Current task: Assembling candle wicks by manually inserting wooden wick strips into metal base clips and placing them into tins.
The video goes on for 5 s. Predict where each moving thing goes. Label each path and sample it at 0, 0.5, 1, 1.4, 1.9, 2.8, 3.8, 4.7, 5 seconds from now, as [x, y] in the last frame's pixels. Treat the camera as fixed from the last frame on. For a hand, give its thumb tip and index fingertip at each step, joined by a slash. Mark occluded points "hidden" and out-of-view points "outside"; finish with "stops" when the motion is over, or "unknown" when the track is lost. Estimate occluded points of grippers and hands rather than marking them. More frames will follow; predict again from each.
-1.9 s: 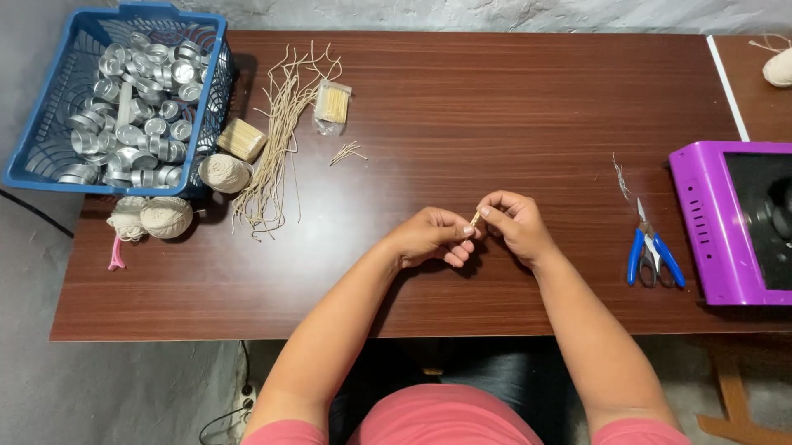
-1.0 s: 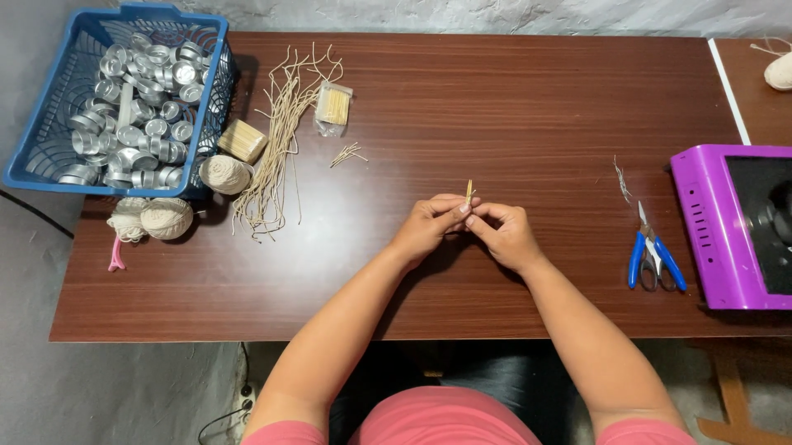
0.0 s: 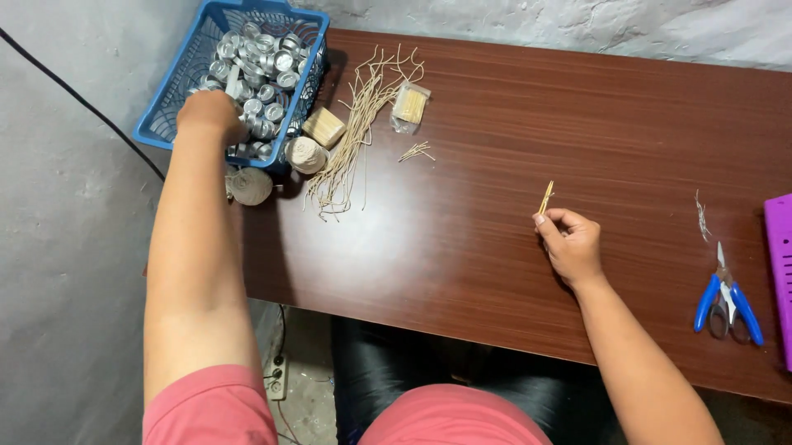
wooden sticks with wick: [546, 199] [545, 199] [546, 198] [546, 198] [545, 199] [536, 205] [510, 213] stops
small round metal tin: hidden hidden [440, 147] [471, 188] [470, 200] [483, 202] [506, 215] stops
left hand: [231, 127]/[233, 119] [228, 96]/[220, 100] [438, 137]/[446, 132] [475, 184]/[475, 180] [476, 186]/[484, 186] [475, 194]/[493, 186] [487, 189]/[516, 200] [485, 187]/[524, 202] [488, 189]/[526, 207]
right hand: [538, 216]/[537, 222] [537, 215]/[536, 222] [537, 214]/[536, 217] [536, 215]/[535, 218] [536, 215]/[534, 218] [530, 225]/[529, 229] [506, 232]/[506, 243] [511, 238]/[530, 197] [507, 240]/[528, 199]

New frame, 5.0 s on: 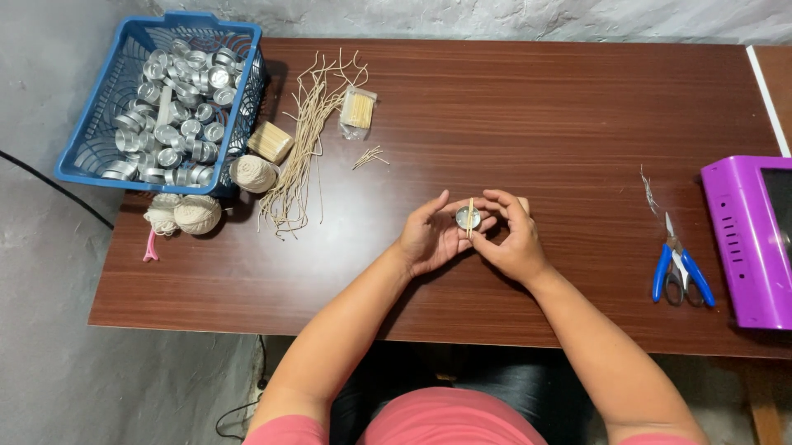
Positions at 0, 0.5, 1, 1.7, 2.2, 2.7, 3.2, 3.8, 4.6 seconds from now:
wooden sticks with wick: [470, 218] [502, 193] [583, 116] [578, 117] [583, 116] stops
small round metal tin: [468, 218] [499, 191] [581, 117] [575, 118] [581, 116] stops
left hand: [445, 190]/[486, 202] [442, 188]/[474, 198] [448, 191]/[469, 194] [457, 200]/[470, 195] [457, 204]/[471, 195] [459, 207]/[470, 196] [463, 225]/[453, 222] [357, 123]/[349, 127] [174, 139]/[168, 140]
right hand: [471, 238]/[486, 195] [499, 207]/[519, 170] [582, 126]/[603, 101] [567, 128]/[601, 103] [573, 120]/[606, 98] [575, 119]/[610, 96] [477, 226]/[481, 216] [460, 215]/[474, 186] [460, 208]/[470, 189]

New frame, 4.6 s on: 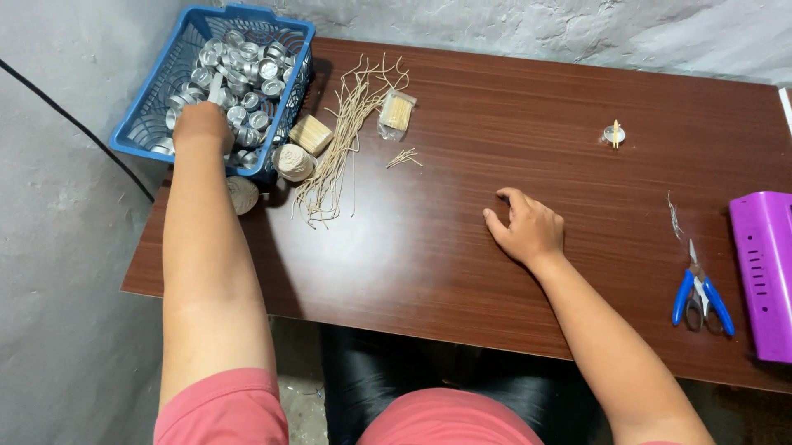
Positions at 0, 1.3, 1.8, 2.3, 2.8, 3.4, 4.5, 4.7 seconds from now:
left hand: [220, 122]/[213, 122] [481, 215]/[487, 217] [492, 217]/[495, 192] [503, 225]/[497, 190] [493, 213]/[488, 207] [490, 211]/[484, 204] [398, 168]/[393, 166] [404, 165]/[394, 164]

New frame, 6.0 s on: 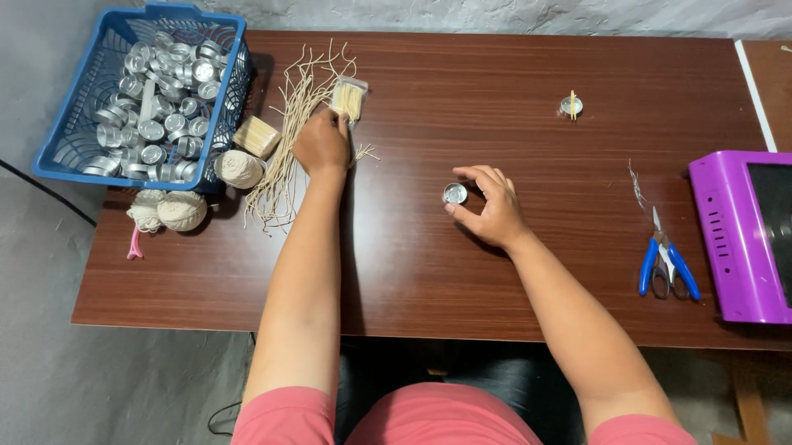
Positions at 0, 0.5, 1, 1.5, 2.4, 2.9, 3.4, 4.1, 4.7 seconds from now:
wooden sticks with wick: hidden hidden hidden [422, 155] [495, 159] [499, 160] [491, 162] [446, 202] [442, 201]
left hand: [345, 119]/[336, 123] [338, 121]/[334, 124] [320, 126]/[314, 134] [407, 170]/[409, 172] [375, 161]/[376, 159] [376, 157]/[373, 158] [407, 175]/[408, 159] [441, 199]/[442, 191] [449, 209]/[450, 196]
right hand: [445, 209]/[454, 172] [445, 209]/[454, 172] [446, 207]/[455, 171] [469, 184]/[466, 172] [490, 161]/[481, 164] [495, 160]/[485, 162] [485, 168]/[483, 160] [450, 206]/[448, 205] [448, 210]/[449, 204]

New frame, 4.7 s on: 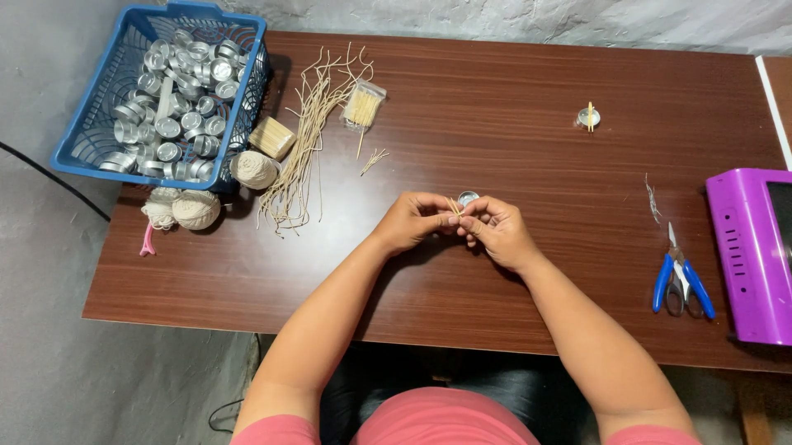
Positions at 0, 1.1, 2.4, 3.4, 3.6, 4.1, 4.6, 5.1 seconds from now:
left hand: [462, 219]/[463, 205] [458, 210]/[459, 204] [464, 212]/[465, 207] [456, 214]/[453, 203] [457, 214]/[454, 205] [458, 212]/[457, 202] [462, 205]/[464, 198] [454, 202]/[456, 196]

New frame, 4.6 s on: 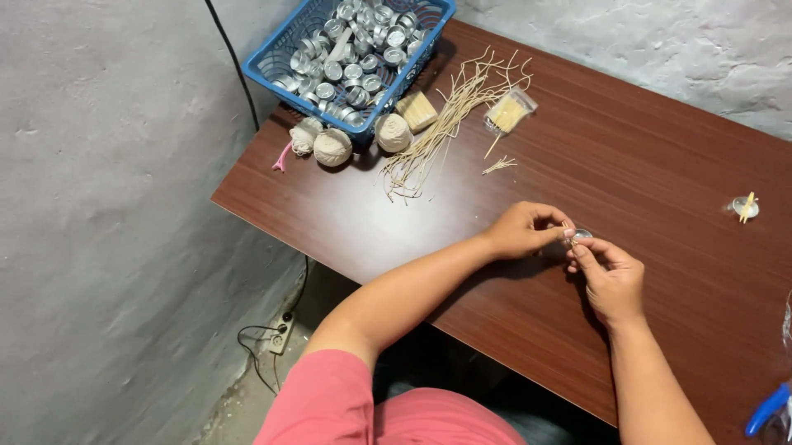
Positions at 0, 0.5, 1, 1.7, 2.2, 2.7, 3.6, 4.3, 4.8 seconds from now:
wooden sticks with wick: [572, 239] [567, 232] [569, 218] [570, 210] [563, 214] [564, 214] [571, 226] stops
left hand: [571, 232]/[575, 226] [564, 226]/[566, 222] [566, 227]/[563, 217] [568, 219]/[571, 217] [563, 222]/[566, 221] [561, 224]/[564, 222] [562, 233]/[564, 244] stops
right hand: [575, 246]/[576, 239] [572, 238]/[572, 233] [575, 229]/[576, 224] [574, 224]/[574, 220] [565, 230]/[579, 225] [562, 231]/[575, 230] [571, 235]/[568, 227] [572, 236]/[568, 234] [567, 234]/[563, 229]

